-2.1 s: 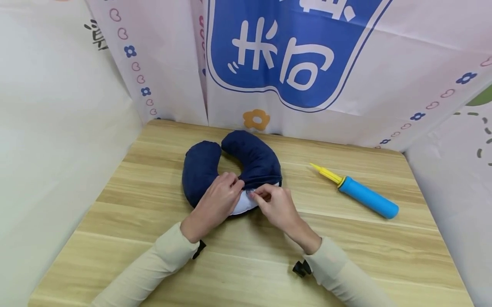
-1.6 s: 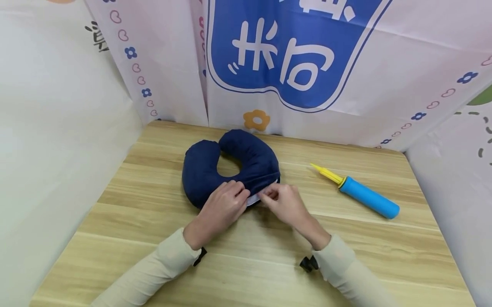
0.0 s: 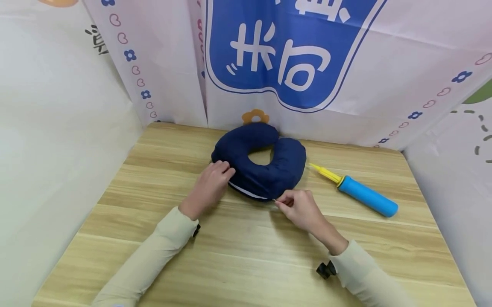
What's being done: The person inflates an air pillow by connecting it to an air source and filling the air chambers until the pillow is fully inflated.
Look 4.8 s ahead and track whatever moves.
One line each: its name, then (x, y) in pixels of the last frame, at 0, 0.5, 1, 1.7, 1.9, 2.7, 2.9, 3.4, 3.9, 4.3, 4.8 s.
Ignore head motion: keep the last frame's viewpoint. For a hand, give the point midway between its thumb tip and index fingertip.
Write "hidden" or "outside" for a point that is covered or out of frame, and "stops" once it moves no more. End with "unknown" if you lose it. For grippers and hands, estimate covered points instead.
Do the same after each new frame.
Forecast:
navy U-shaped neck pillow: (254, 174) (253, 174) (251, 174) (248, 170) (247, 167) (247, 167) (247, 169) (249, 169) (252, 170) (254, 170) (256, 171)
left hand: (222, 176) (256, 216) (258, 203) (247, 198) (245, 195) (229, 190) (229, 190) (233, 194) (231, 190) (233, 194) (217, 185)
right hand: (269, 205) (263, 207) (258, 207) (253, 197) (251, 192) (252, 187) (252, 191) (251, 191) (254, 193) (248, 190) (255, 192)

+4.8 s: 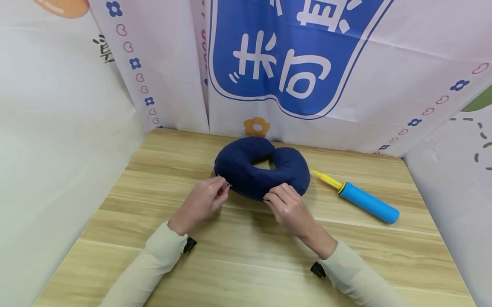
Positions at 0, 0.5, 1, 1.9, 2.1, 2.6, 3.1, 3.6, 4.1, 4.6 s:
navy U-shaped neck pillow: (258, 177) (258, 178) (253, 177) (254, 176) (256, 180) (259, 186) (258, 184) (264, 188) (265, 188) (270, 181)
left hand: (219, 191) (223, 197) (224, 201) (211, 198) (211, 203) (205, 182) (209, 160) (208, 185) (202, 165) (208, 200)
right hand: (257, 198) (253, 198) (247, 192) (247, 194) (248, 199) (283, 190) (290, 187) (292, 169) (285, 193) (290, 173)

